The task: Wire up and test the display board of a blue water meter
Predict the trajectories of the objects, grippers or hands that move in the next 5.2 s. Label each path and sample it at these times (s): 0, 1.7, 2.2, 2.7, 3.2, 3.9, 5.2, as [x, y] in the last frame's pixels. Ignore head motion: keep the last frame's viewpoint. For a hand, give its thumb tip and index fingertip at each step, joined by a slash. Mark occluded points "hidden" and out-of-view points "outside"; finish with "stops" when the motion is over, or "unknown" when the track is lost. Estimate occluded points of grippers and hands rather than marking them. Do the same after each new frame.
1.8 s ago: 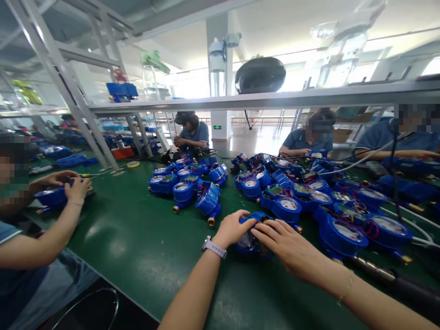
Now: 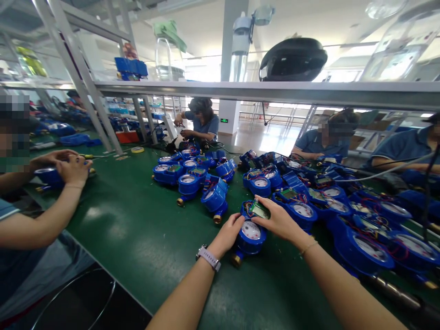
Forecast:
blue water meter with display board: [252, 228] [249, 228] [252, 232] [250, 228] [250, 215] [222, 193] [214, 170]
blue water meter with display board: [190, 184] [188, 187] [187, 193] [194, 253] [219, 257] stops
blue water meter with display board: [215, 196] [215, 196] [215, 196] [215, 196] [215, 196] [190, 199] [201, 181]
left hand: [244, 215]/[242, 213] [179, 185]/[178, 186] [182, 189]/[183, 190] [181, 252]/[184, 239] [202, 205]/[206, 205] [186, 198]/[179, 196] [206, 181]/[189, 185]
right hand: [252, 217]/[252, 195] [255, 228]/[250, 228] [259, 234]/[253, 232] [256, 229]/[250, 228] [256, 217]/[250, 217] [226, 191]/[222, 192] [223, 169]/[219, 172]

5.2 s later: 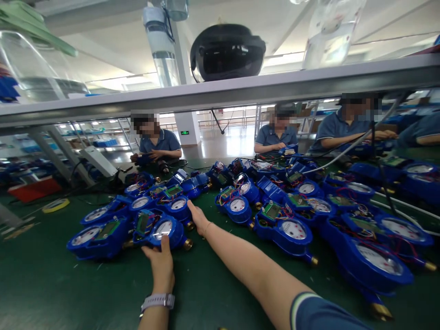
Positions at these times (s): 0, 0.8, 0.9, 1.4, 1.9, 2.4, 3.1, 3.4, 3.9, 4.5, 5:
blue water meter with display board: outside outside outside outside outside outside [293, 327] [297, 312] [300, 318] stops
blue water meter with display board: [159, 230] [154, 238] stops
blue water meter with loose wires: [235, 205] [234, 203] [234, 202] [225, 207] stops
left hand: [164, 231]/[142, 243] [157, 250]/[151, 247] [155, 264]/[148, 260] unknown
right hand: [187, 201]/[184, 205] [230, 213]/[244, 196] [231, 212]/[244, 196] [231, 228]/[241, 208] outside outside/[328, 325] unknown

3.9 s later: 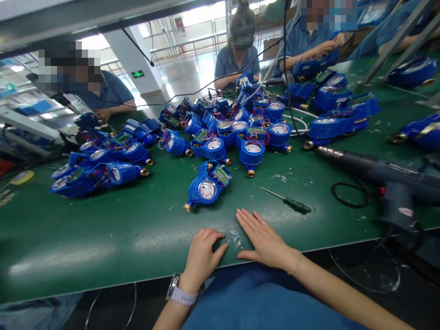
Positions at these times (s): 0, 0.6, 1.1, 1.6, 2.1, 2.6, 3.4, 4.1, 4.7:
blue water meter with display board: [208, 185] [208, 185] [208, 185] [225, 200] stops
left hand: [225, 242]/[224, 239] [150, 215]/[147, 208] [204, 188]/[196, 175] [223, 210]/[216, 188] [224, 210]/[219, 188] unknown
right hand: [236, 256]/[233, 215] [182, 299]/[173, 275] [249, 213]/[241, 209] [250, 205]/[252, 187] [245, 212]/[246, 195] [246, 214]/[244, 201] [248, 210]/[251, 187] [243, 210]/[248, 187] [241, 205]/[246, 182]

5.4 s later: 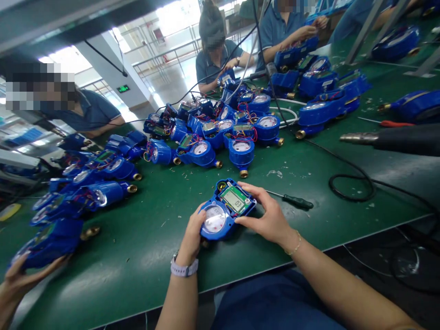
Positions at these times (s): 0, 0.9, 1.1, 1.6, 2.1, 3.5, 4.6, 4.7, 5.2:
blue water meter with display board: [223, 211] [226, 217] [224, 218] [226, 216] [221, 213] [224, 226] [207, 248] [207, 246] [203, 238]
left hand: [207, 209]/[214, 201] [232, 234]/[221, 193] [230, 235]/[216, 195] [235, 237]/[221, 186] [221, 205]/[208, 172] [230, 250]/[224, 197] [212, 280]/[198, 249] [215, 284]/[197, 247] [196, 282]/[187, 240]
right hand: [234, 219]/[240, 187] [227, 246]/[229, 187] [224, 246]/[228, 188] [231, 241]/[234, 188] [229, 230]/[229, 188] [235, 256]/[235, 197] [223, 270]/[217, 241] [222, 267]/[216, 241] [212, 265]/[207, 237]

